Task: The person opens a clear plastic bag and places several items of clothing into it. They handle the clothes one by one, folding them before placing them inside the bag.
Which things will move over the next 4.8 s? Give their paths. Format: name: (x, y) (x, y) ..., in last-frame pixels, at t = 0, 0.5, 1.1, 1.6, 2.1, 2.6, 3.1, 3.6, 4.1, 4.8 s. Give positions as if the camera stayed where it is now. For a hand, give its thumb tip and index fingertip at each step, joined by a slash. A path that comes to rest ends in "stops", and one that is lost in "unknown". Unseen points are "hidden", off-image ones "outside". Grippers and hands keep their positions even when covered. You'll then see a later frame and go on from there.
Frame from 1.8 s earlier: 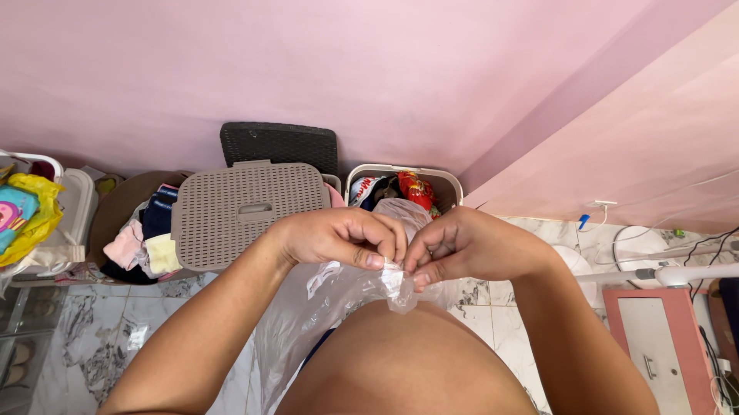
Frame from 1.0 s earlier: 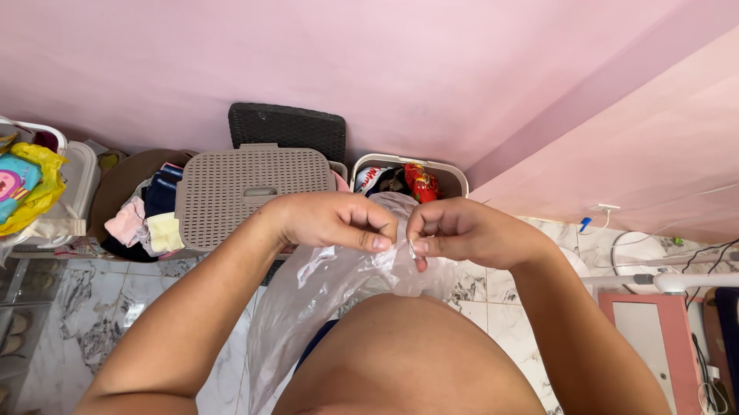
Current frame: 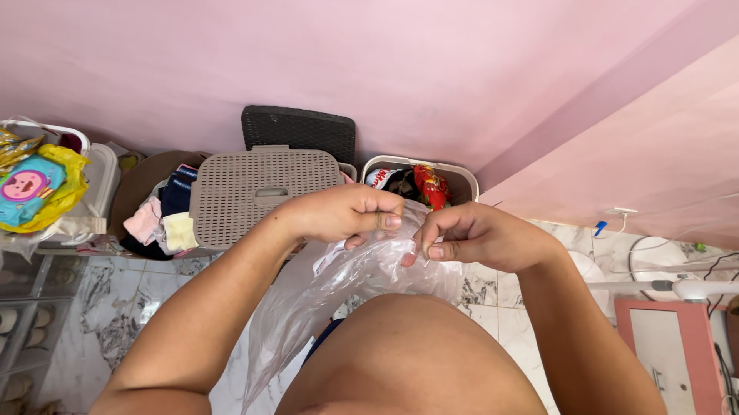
clear plastic bag: (346, 274) (347, 270) (348, 283) (345, 278) (347, 276) (369, 260) (391, 239) (389, 235) (424, 241) (451, 246)
small clear plastic scrap: hidden hidden hidden hidden hidden hidden hidden hidden (509, 175) (524, 175)
left hand: (400, 221)/(381, 234) (405, 208)/(385, 222) (401, 256)/(402, 267) (406, 248)/(388, 254) (413, 245)/(404, 259) (392, 239)/(381, 246) (385, 227)/(387, 203) (374, 202)/(379, 181) (461, 202)/(468, 177) (476, 189)/(472, 186)
right hand: (431, 256)/(431, 263) (435, 240)/(445, 251) (453, 263)/(459, 276) (465, 290)/(468, 290) (449, 277)/(455, 281) (490, 272)/(494, 274) (519, 243)/(510, 233) (574, 204)/(569, 195) (504, 204)/(504, 190) (515, 203)/(513, 195)

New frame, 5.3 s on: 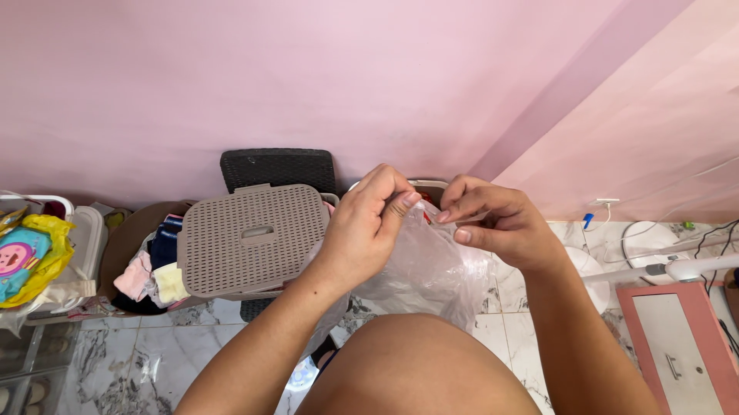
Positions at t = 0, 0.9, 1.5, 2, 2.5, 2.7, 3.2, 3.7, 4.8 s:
clear plastic bag: (413, 265) (419, 256) (408, 236) (363, 225) (267, 217) (274, 239) (298, 256) (324, 248) outside
small clear plastic scrap: (462, 220) (458, 211) (462, 217) (502, 191) (430, 184) (414, 187) (415, 202) (417, 207) outside
left hand: (415, 192)/(405, 195) (426, 219)/(435, 190) (399, 180)/(398, 184) (293, 146)/(296, 152) (155, 76)/(155, 81) (189, 130)/(190, 134) (278, 246)/(226, 225) (300, 198)/(263, 176) outside
right hand: (455, 238)/(448, 222) (473, 218)/(474, 216) (481, 222)/(474, 223) (533, 177)/(516, 193) (448, 163)/(453, 191) (429, 177)/(428, 203) (404, 165)/(414, 193) (397, 184)/(407, 206) outside

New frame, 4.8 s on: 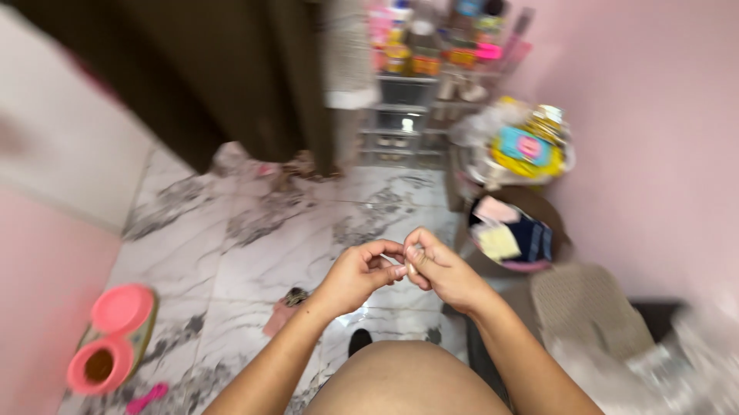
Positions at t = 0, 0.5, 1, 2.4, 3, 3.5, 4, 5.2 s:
small clear plastic scrap: (408, 265) hidden hidden outside outside hidden hidden hidden
left hand: (402, 272)/(406, 258) (279, 196)/(277, 200) (183, 198)/(183, 197) outside outside outside outside outside
right hand: (408, 247)/(405, 255) (264, 180)/(262, 186) (148, 194)/(141, 196) outside outside outside outside outside

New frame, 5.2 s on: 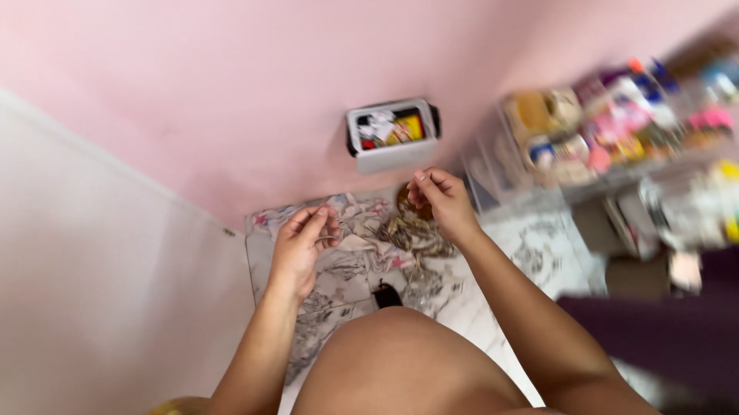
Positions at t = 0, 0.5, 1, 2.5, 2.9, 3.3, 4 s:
left hand: (322, 211)/(331, 214) (382, 303)/(390, 307) outside outside outside outside outside
right hand: (420, 175)/(414, 190) (492, 346)/(475, 349) outside outside outside outside outside

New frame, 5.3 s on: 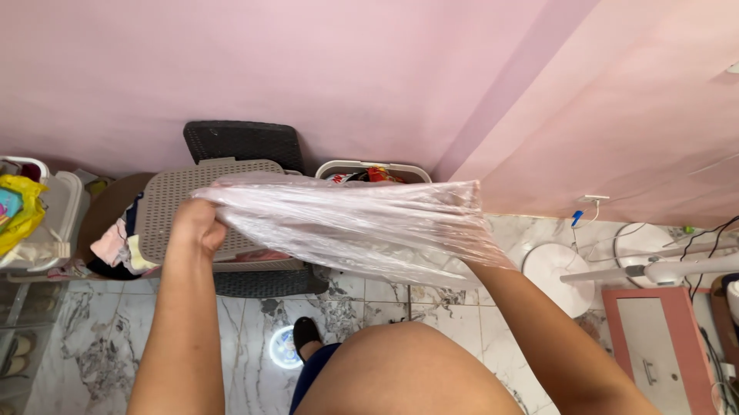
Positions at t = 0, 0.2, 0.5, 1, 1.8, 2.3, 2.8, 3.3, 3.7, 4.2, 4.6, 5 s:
clear plastic bag: (358, 225) (353, 226) (337, 231) (275, 224) (368, 231) (319, 259) (341, 215) (340, 224) (358, 233) (342, 234) (345, 224) (334, 224)
left hand: (217, 180)/(228, 175) (231, 197)/(244, 179) (214, 187)/(219, 174) (116, 163)/(129, 157) (304, 197)/(315, 191) (189, 235)/(182, 220) (229, 218)/(235, 200) (244, 214)/(246, 190) (271, 238)/(285, 223) (329, 244)/(350, 219) (268, 222)/(274, 209) (256, 240)/(277, 224)
right hand: (413, 217)/(414, 190) (424, 199)/(431, 177) (409, 210)/(414, 195) (407, 262)/(396, 253) (364, 244)/(349, 235) (362, 258)/(363, 254) (445, 211)/(449, 210) (424, 265)/(431, 234) (428, 220)/(431, 211) (370, 232)/(363, 220) (400, 251)/(396, 208) (406, 229)/(402, 200)

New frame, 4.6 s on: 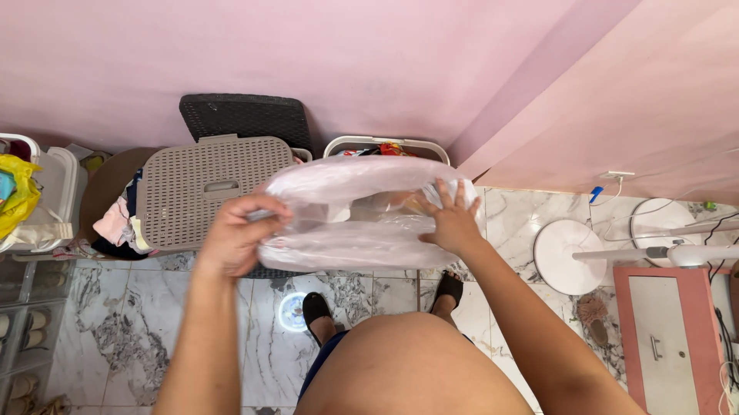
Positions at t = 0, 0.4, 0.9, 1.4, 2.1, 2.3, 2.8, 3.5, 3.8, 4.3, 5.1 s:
clear plastic bag: (364, 214) (350, 212) (345, 206) (332, 188) (346, 195) (345, 188) (342, 189) (320, 191) (319, 194) (346, 187) (126, 229)
red floral garment: (390, 151) (390, 151) (390, 151) (392, 90) (393, 135) (400, 131) (397, 89) (343, 146) (348, 148) (397, 128) outside
left hand: (283, 222)/(290, 209) (268, 233)/(290, 215) (314, 224)/(310, 203) (295, 221)/(288, 180) (328, 216)/(335, 194) (330, 202)/(326, 185) (341, 214)/(327, 177) (335, 211)/(322, 166) (319, 214)/(317, 172) (374, 229)/(373, 172) (43, 304)/(4, 248)
right hand: (421, 242)/(417, 195) (428, 219)/(424, 186) (425, 215)/(426, 193) (408, 188)/(408, 163) (414, 210)/(408, 204) (435, 192)/(435, 197) (449, 188)/(453, 188) (352, 238)/(352, 200) (378, 229)/(377, 214) (476, 202)/(455, 181) (267, 185)/(269, 161)

